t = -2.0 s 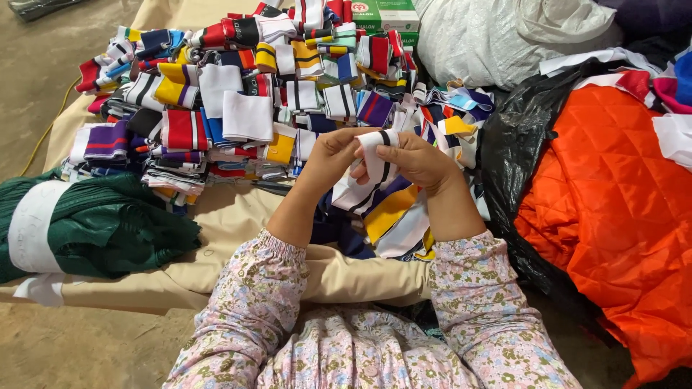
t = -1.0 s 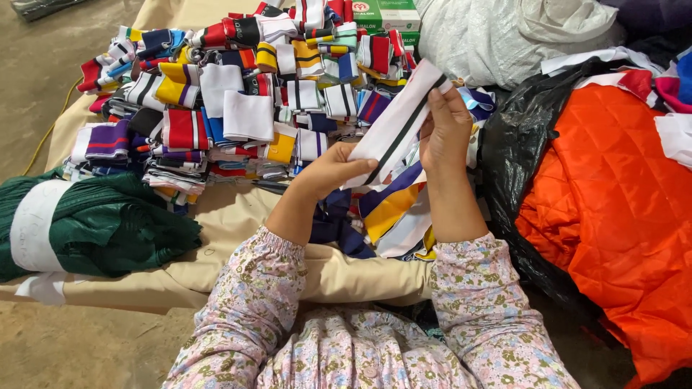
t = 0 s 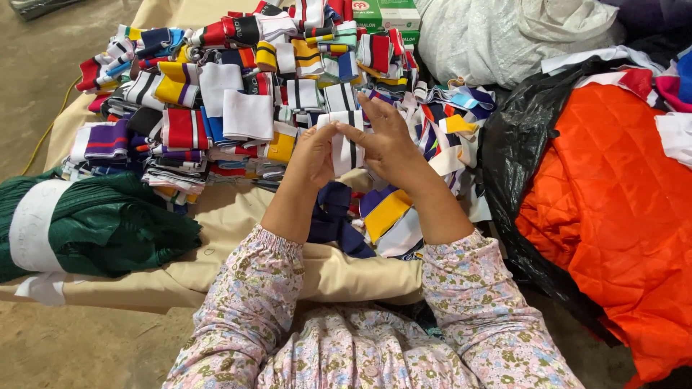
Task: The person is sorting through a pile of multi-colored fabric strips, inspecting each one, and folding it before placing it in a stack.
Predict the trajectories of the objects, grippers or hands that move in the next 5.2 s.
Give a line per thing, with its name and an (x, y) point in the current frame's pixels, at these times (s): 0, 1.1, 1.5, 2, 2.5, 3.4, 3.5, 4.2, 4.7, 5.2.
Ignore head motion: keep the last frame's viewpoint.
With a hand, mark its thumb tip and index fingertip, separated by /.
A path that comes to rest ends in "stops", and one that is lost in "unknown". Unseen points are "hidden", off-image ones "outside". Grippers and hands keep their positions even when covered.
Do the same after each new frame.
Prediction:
white fabric strip with black stripe: (346, 140) (363, 141) (361, 147) (364, 153) (358, 148) (357, 145) (363, 138) (379, 148) (376, 158) (375, 159)
left hand: (341, 123)/(339, 123) (353, 139)/(377, 143) (346, 127)/(379, 146) (348, 126)/(378, 150) (342, 123)/(370, 147) (342, 117)/(384, 152) (343, 118)/(384, 151) (375, 151)/(383, 164) (382, 155)/(388, 159) (374, 148)/(380, 160)
right hand: (366, 143)/(339, 128) (366, 141)/(361, 141) (380, 146)/(359, 144) (386, 150)/(357, 144) (356, 167)/(357, 145) (360, 151)/(356, 143) (368, 140)/(365, 136) (399, 112)/(401, 104) (406, 104)/(408, 99) (399, 104)/(399, 100)

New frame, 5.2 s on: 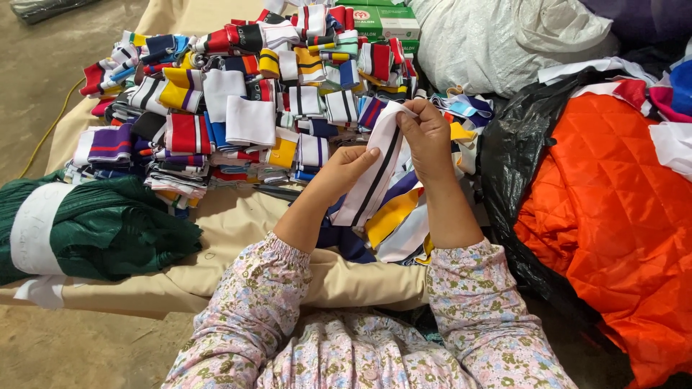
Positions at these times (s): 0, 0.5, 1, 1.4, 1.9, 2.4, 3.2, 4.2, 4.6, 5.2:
white fabric strip with black stripe: (374, 164) (372, 164) (354, 176) (355, 173) (363, 165) (380, 143) (359, 157) (374, 149) (368, 156) (360, 148)
left hand: (373, 154)/(380, 166) (373, 150)/(375, 166) (340, 129)/(354, 140) (354, 132)/(362, 136) (365, 133)/(371, 115) (375, 156)/(382, 157) (346, 131)/(357, 138) (371, 142)/(376, 141) (367, 139)/(370, 153) (356, 135)/(361, 140)
right hand: (398, 112)/(398, 108) (396, 114)/(396, 110) (357, 154)/(353, 149) (362, 148)/(357, 143) (373, 134)/(371, 124) (398, 113)/(397, 101) (364, 147)/(358, 135) (380, 125)/(380, 117) (372, 135)/(370, 122) (385, 141)/(362, 124)

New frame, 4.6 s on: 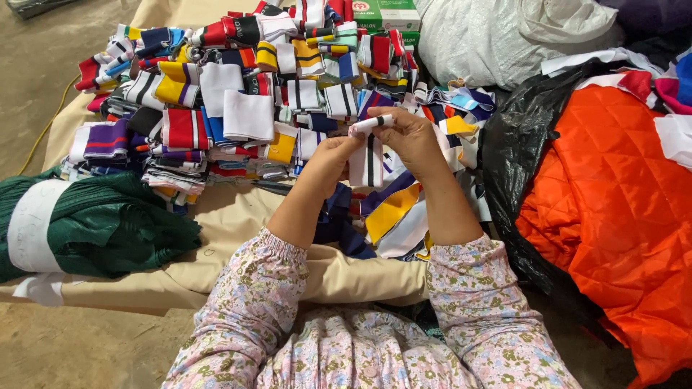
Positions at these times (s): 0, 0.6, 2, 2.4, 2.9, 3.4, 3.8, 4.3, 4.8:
white fabric strip with black stripe: (368, 151) (360, 144) (358, 136) (363, 135) (363, 138) (365, 142) (351, 134) (295, 96) (303, 94)
left hand: (367, 134)/(370, 148) (355, 130)/(360, 135) (347, 123)/(358, 128) (361, 135)/(365, 134) (360, 146)/(365, 133) (358, 148)/(364, 139) (344, 131)/(348, 122) (285, 83)/(292, 73) (276, 89)/(292, 70)
right hand: (371, 130)/(370, 117) (385, 137)/(362, 119) (372, 148)/(362, 137) (371, 138)/(368, 126) (366, 143)/(363, 142) (368, 146)/(366, 144) (371, 147)/(369, 132) stops

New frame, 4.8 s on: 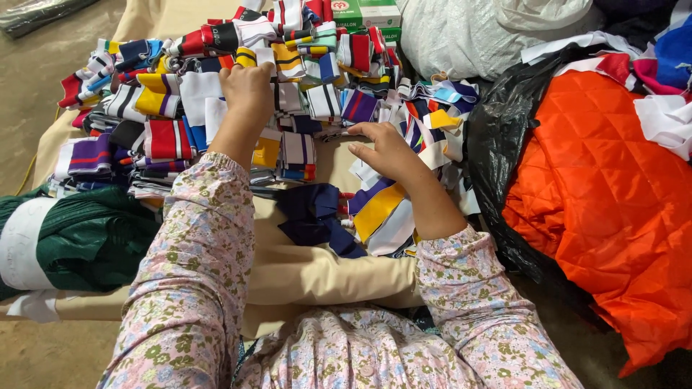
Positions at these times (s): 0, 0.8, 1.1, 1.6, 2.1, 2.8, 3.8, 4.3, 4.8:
white fabric strip with black stripe: (282, 96) (263, 99) stops
navy, orange and white fabric strip: hidden (419, 149) (387, 135) (350, 128) (372, 127) (352, 101) (373, 145) (319, 157) (335, 161)
left hand: (256, 93)/(271, 73) (375, 134)/(381, 123) (365, 121)/(381, 132) (311, 105)/(330, 105) (338, 115)/(374, 115) (276, 131)/(294, 107) (355, 157)/(361, 159) (307, 111)/(312, 104) (338, 125)/(352, 116)
right hand: (350, 146)/(348, 133) (422, 118)/(426, 121) (390, 101)/(387, 105) (356, 115)/(356, 118) (367, 112)/(365, 84) (413, 89)/(419, 62) (384, 110)/(379, 84) (329, 192)/(313, 154) (347, 129)/(350, 120)

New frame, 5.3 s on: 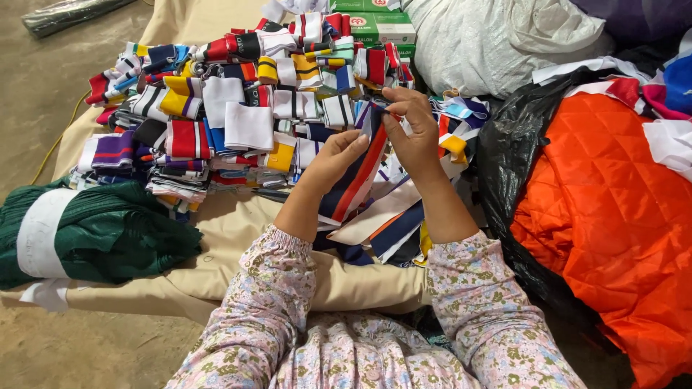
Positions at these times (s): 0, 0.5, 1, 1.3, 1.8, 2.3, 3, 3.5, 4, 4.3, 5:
navy, orange and white fabric strip: (357, 164) (373, 152) (351, 157) (363, 153) (358, 162) (358, 140) (350, 153) (351, 151) (366, 158) (362, 157) (358, 154)
left hand: (371, 135)/(384, 135) (375, 157)/(385, 171) (360, 134)/(366, 135) (361, 147)/(365, 143) (350, 133)/(352, 137) (372, 148)/(372, 139) (337, 131)/(329, 118) (341, 133)/(334, 116) (343, 125)/(356, 114) (363, 143)/(372, 142) (347, 124)/(362, 131)
right hand: (384, 113)/(382, 114) (415, 75)/(412, 74) (370, 119)/(373, 148) (371, 121)/(370, 132) (363, 159)/(360, 141) (369, 133)/(364, 133) (354, 160)/(347, 155) (352, 157)/(349, 153) (366, 139)/(366, 144) (365, 132)/(362, 129) (361, 132)/(353, 128)

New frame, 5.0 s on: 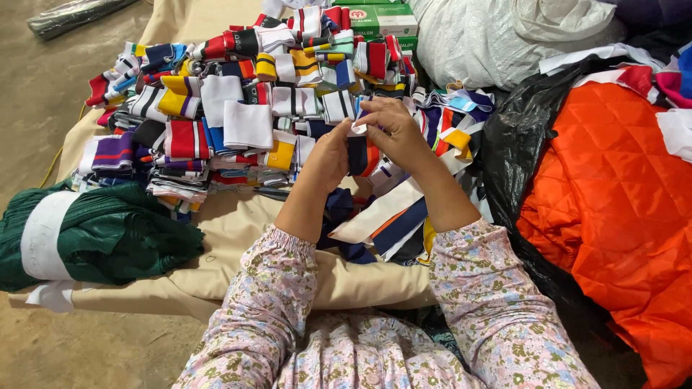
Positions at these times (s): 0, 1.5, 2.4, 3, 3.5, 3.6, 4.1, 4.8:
navy, orange and white fabric strip: (361, 150) (374, 134) (368, 160) (359, 171) (363, 169) (363, 167) (368, 166) (364, 162)
left hand: (349, 120)/(365, 126) (375, 146)/(372, 111) (378, 148)/(377, 170) (365, 126)/(379, 139) (363, 133)/(370, 141) (364, 130)/(375, 117) (367, 134)/(374, 105) (370, 134)/(369, 151)
right hand: (364, 128)/(356, 123) (382, 106)/(386, 103) (383, 117)/(383, 111) (362, 154)/(359, 144) (374, 141)/(375, 141) (374, 138)/(380, 123) (376, 139)/(373, 128) (372, 132)/(374, 125)

